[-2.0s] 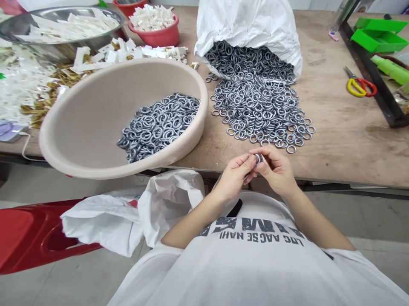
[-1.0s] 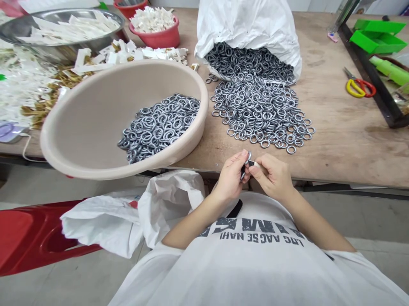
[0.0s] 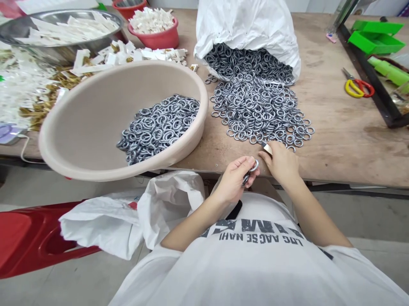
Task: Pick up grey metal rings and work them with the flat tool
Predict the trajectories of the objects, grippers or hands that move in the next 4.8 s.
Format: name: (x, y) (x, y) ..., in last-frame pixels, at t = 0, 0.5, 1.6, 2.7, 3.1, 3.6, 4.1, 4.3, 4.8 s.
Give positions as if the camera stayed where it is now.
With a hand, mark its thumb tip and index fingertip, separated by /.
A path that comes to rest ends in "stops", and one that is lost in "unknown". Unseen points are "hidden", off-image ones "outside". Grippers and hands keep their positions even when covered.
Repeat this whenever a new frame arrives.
flat blade tool with pale handle: (267, 148) (273, 150) (263, 161) (260, 168) (259, 169) (260, 168) (261, 165) (260, 161) (256, 166)
left hand: (255, 157)/(255, 168) (250, 152)/(247, 164) (253, 156)/(252, 167) (249, 153)/(250, 165) (249, 154)/(248, 167) (251, 156)/(250, 168) (252, 156)/(251, 168) (252, 154)/(250, 168) (248, 151)/(247, 164)
right hand: (262, 152)/(266, 147) (265, 151)/(265, 156) (251, 169)/(253, 157) (252, 172)/(253, 154) (251, 173)/(249, 158) (253, 172)/(252, 159) (255, 169)/(254, 159) (257, 165)/(255, 152) (253, 172)/(247, 152)

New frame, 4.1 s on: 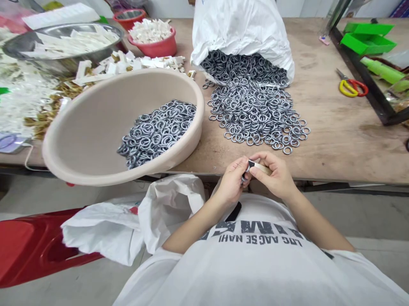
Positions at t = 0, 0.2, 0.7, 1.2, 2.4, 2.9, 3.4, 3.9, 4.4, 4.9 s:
flat blade tool with pale handle: (258, 166) (257, 162) (252, 167) (254, 167) (245, 161) (260, 139) (299, 116) (280, 119) (292, 116) (296, 115)
left hand: (248, 157)/(248, 169) (248, 156)/(247, 169) (245, 152)/(244, 165) (243, 152)/(243, 165) (148, 123)/(148, 127) (206, 148)/(210, 144) (232, 109)/(219, 106) (243, 118)/(234, 110) (239, 116)/(239, 108) (249, 119)/(248, 124)
right hand: (252, 170)/(250, 160) (254, 166)/(252, 153) (250, 173)/(244, 154) (252, 172)/(245, 159) (242, 166)/(241, 163) (254, 141)/(253, 137) (291, 117)/(288, 110) (279, 120)/(274, 111) (290, 115)/(286, 106) (289, 118)/(285, 107)

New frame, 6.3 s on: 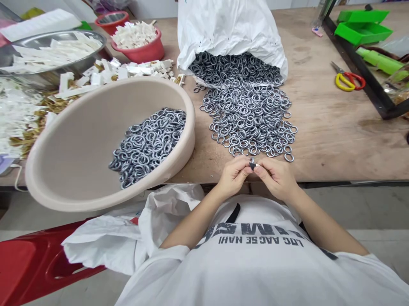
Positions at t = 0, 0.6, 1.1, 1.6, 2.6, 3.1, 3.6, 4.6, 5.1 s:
flat blade tool with pale handle: (254, 166) (262, 150) (265, 158) (259, 169) (258, 154) (268, 162) (268, 162) (267, 160) (291, 155)
stack of grey metal rings: (252, 162) (232, 153) (239, 158) (246, 164) (228, 161) (245, 165) (250, 167) (254, 176) (238, 165)
left hand: (253, 171)/(252, 175) (239, 155)/(243, 160) (249, 163)/(249, 165) (246, 159)/(247, 174) (237, 161)/(235, 165) (254, 171)/(254, 170) (256, 174)/(256, 174) (254, 181)/(255, 181) (243, 169)/(242, 177)
right hand: (258, 164)/(259, 172) (255, 153)/(254, 154) (257, 160)/(256, 163) (252, 174)/(254, 174) (255, 156)/(254, 156) (261, 159)/(259, 163) (260, 164)/(258, 167) (268, 161)/(267, 169) (286, 156)/(287, 156)

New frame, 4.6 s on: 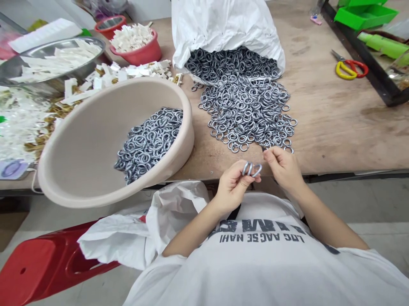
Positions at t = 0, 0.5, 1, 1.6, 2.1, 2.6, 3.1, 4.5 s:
flat blade tool with pale handle: (265, 153) (290, 148) (271, 157) (271, 157) (261, 163) (244, 151) (257, 153) (256, 154)
stack of grey metal rings: (251, 169) (236, 160) (245, 162) (249, 166) (250, 167) (224, 163) (231, 159) (238, 167)
left hand: (252, 174)/(253, 174) (241, 162)/(240, 171) (256, 169)/(254, 167) (256, 173)/(256, 171) (256, 177)/(257, 178) (230, 165)/(231, 171) (241, 166)/(240, 163) (244, 175)/(246, 177)
right hand: (266, 154)/(265, 163) (284, 149)/(286, 150) (264, 160)/(264, 165) (263, 161)/(262, 164) (260, 165)/(263, 173) (243, 156)/(244, 148) (248, 158)/(251, 163) (255, 156)/(255, 163)

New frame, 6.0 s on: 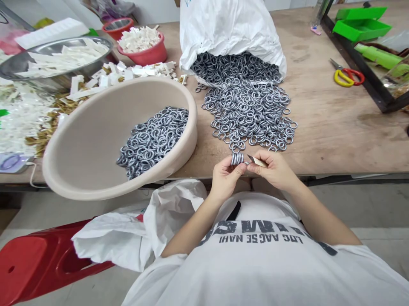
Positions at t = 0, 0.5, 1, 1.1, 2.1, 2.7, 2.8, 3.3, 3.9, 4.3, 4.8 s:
stack of grey metal rings: (237, 159) (239, 160) (243, 163) (243, 162) (245, 163) stops
left hand: (247, 165)/(246, 163) (249, 169)/(248, 165) (251, 171)/(254, 165) (252, 171)/(254, 165) (254, 172)/(256, 166) stops
right hand: (246, 167)/(253, 169) (248, 164)/(252, 166) (250, 161)/(252, 164) (250, 161)/(252, 164) (252, 160)/(253, 164) (251, 162)/(255, 165) (251, 161)/(255, 164) (253, 158)/(255, 165) stops

